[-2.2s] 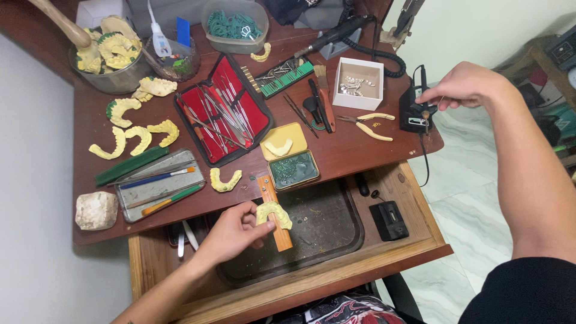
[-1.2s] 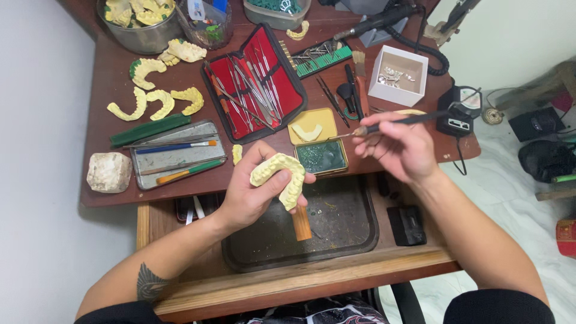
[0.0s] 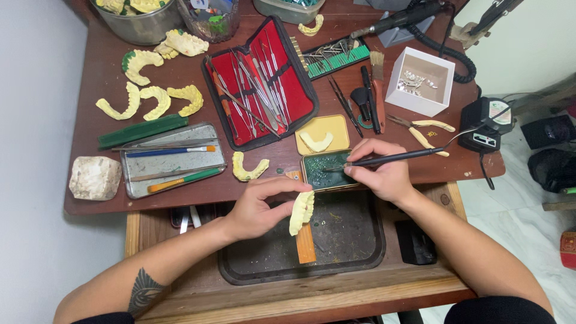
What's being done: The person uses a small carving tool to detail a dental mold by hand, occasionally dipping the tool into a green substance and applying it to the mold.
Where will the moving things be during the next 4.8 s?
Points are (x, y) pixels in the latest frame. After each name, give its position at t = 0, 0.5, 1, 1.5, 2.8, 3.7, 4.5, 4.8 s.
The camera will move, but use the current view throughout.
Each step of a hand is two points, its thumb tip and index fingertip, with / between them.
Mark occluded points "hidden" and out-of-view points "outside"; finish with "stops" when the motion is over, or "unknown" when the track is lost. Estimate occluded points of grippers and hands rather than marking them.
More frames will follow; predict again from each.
yellow plaster dental mold: (301, 212) (336, 262) (370, 311) outside (303, 213) (288, 195) (294, 201) (307, 202)
left hand: (303, 203)/(308, 183) outside (372, 311)/(388, 301) outside (311, 211)/(318, 188) (297, 193)/(305, 173) (305, 197)/(307, 176) (310, 202)/(314, 171)
right hand: (345, 168)/(350, 160) (353, 158)/(359, 154) (352, 159)/(358, 151) (355, 156)/(363, 151) (352, 161)/(354, 153) (353, 161)/(356, 157) stops

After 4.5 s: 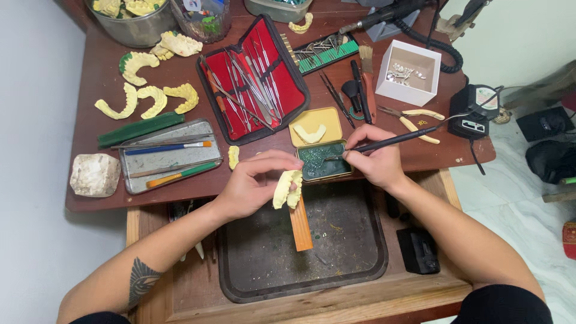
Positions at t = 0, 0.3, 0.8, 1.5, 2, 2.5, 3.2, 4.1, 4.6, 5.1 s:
yellow plaster dental mold: (288, 189) (301, 190) (301, 198) stops
left hand: (298, 184)/(299, 164) (303, 189)/(306, 159) (299, 194)/(305, 176) stops

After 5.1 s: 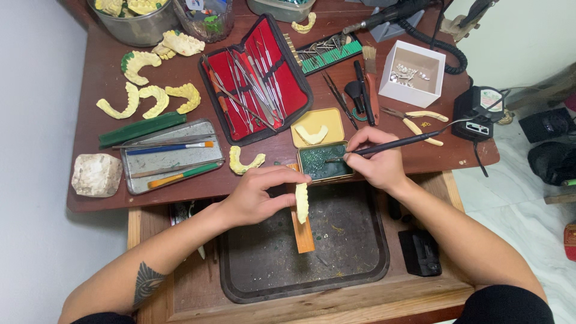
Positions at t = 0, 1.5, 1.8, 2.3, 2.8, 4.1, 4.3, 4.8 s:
yellow plaster dental mold: (301, 202) (302, 203) (302, 203) (302, 203) (302, 203) (285, 241) (281, 254) (278, 242)
black corded wax carving pen: (387, 146) (388, 146) (388, 147) (387, 146) (387, 146) (447, 205) (434, 215) (413, 203)
left hand: (302, 199)/(307, 181) (302, 199)/(307, 181) (302, 199)/(308, 181) (301, 198)/(308, 182) (301, 198)/(307, 182) (295, 246)/(298, 201) (289, 257)/(297, 214) (288, 245)/(290, 201)
right hand: (346, 154)/(348, 150) (345, 154)/(349, 151) (346, 155)/(350, 152) (345, 154)/(348, 151) (345, 154)/(349, 151) (393, 224)/(406, 209) (378, 239)/(387, 220) (370, 225)/(368, 206)

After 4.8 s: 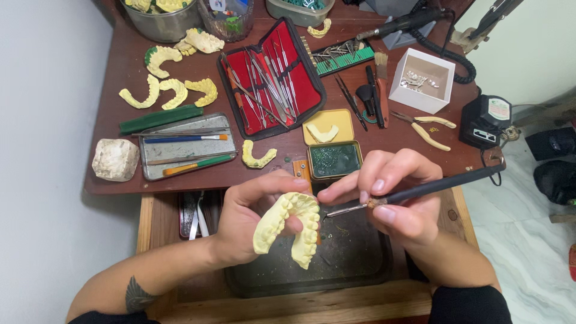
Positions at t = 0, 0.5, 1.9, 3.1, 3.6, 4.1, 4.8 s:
yellow plaster dental mold: (291, 225) (286, 225) (311, 220) (312, 231) (315, 240) stops
black corded wax carving pen: (423, 188) (412, 186) (453, 190) (452, 204) (455, 210) stops
left hand: (300, 227)/(304, 188) (297, 230)/(294, 195) (318, 225)/(321, 184) (315, 239)/(315, 191) (321, 246)/(319, 201) (320, 251)/(319, 202) (322, 252)/(318, 203)
right hand: (381, 208)/(379, 191) (367, 208)/(377, 189) (405, 199)/(418, 188) (397, 212)/(413, 198) (399, 217)/(411, 205) stops

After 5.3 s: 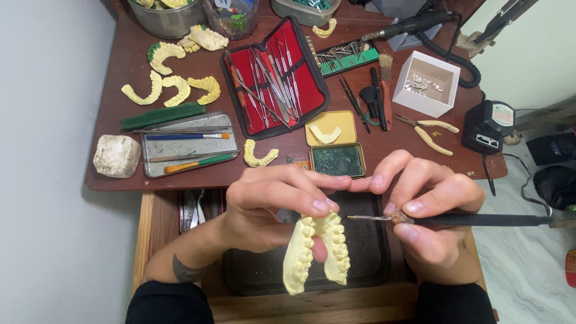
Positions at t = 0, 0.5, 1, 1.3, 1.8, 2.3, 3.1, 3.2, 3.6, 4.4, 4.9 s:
yellow plaster dental mold: (316, 248) (316, 248) (316, 249) (316, 250) (316, 251) (315, 251) (316, 253) (316, 253) (315, 252) (302, 227) (289, 202)
black corded wax carving pen: (455, 220) (455, 218) (454, 219) (456, 220) (457, 223) (456, 222) (456, 223) (456, 223) (457, 222) (468, 224) (474, 213)
left hand: (322, 256)/(321, 207) (322, 256)/(322, 207) (321, 256)/(322, 207) (322, 257)/(321, 209) (323, 256)/(322, 210) (323, 258)/(322, 210) (323, 258)/(322, 213) (323, 260)/(322, 214) (323, 258)/(321, 213) (315, 234)/(317, 197) (289, 204)/(314, 170)
right hand: (401, 224)/(416, 213) (398, 223)/(412, 214) (395, 224)/(412, 214) (397, 225)/(414, 215) (400, 227)/(414, 218) (401, 227)/(413, 215) (402, 228)/(415, 214) (401, 228)/(415, 214) (402, 226)/(420, 213) (415, 229)/(436, 217) (428, 212)/(450, 199)

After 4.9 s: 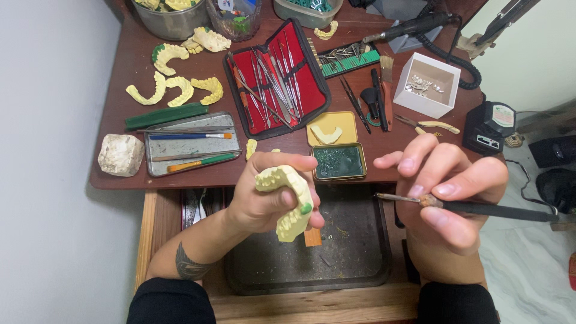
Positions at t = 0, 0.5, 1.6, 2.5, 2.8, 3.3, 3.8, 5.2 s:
yellow plaster dental mold: (290, 198) (293, 174) (292, 197) (268, 209) (302, 165) (314, 150) (309, 157) (287, 170)
black corded wax carving pen: (472, 208) (416, 123) (386, 117) (380, 120) (378, 121) (380, 118) (399, 112) (477, 191)
left hand: (290, 200)/(315, 166) (298, 171)/(315, 139) (298, 191)/(310, 167) (293, 202)/(263, 185) (309, 154)/(316, 135) (320, 146)/(334, 117) (313, 155)/(324, 137) (287, 153)/(288, 146)
right hand: (426, 208)/(448, 194) (361, 137)/(371, 128) (343, 149)/(346, 141) (344, 148)/(349, 144) (343, 149)/(349, 144) (341, 146)/(342, 139) (357, 121)/(366, 116) (439, 193)/(445, 187)

